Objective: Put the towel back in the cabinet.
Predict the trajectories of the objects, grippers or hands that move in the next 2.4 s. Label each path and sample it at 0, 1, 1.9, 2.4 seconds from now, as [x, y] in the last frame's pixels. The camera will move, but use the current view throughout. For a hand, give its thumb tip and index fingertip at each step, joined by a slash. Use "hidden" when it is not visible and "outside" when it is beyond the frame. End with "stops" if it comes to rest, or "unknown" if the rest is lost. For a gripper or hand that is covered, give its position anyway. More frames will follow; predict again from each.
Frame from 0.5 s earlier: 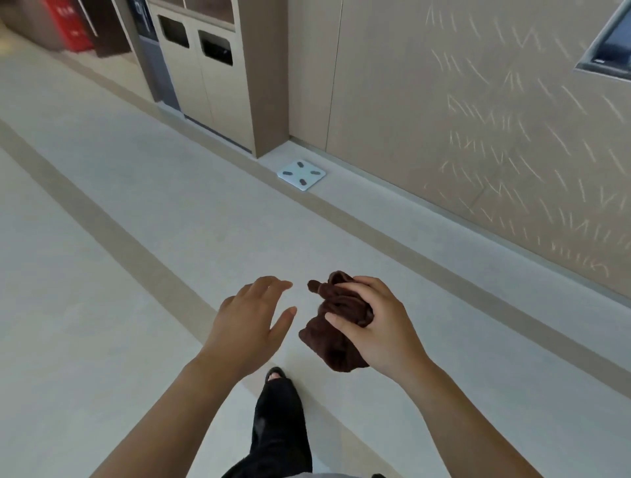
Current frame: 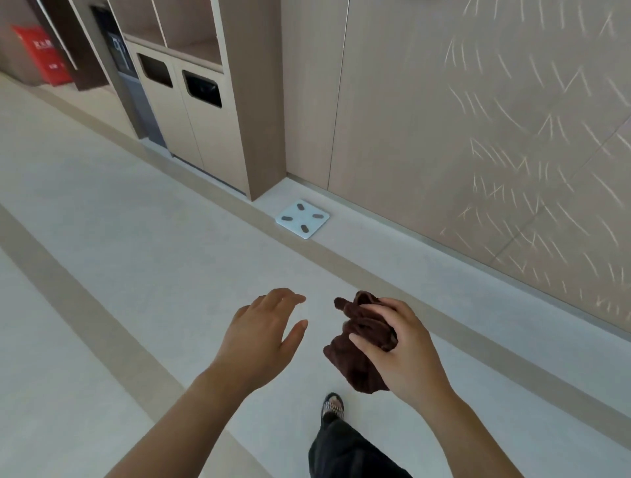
dark brown towel: [362, 343] [237, 109] [194, 49] [183, 19]
left hand: [304, 321]/[304, 297] [219, 99]/[220, 97] [180, 41]/[181, 42] [170, 15]/[173, 14]
right hand: [351, 337]/[356, 309] [231, 108]/[232, 100] [190, 48]/[190, 44] [180, 16]/[185, 12]

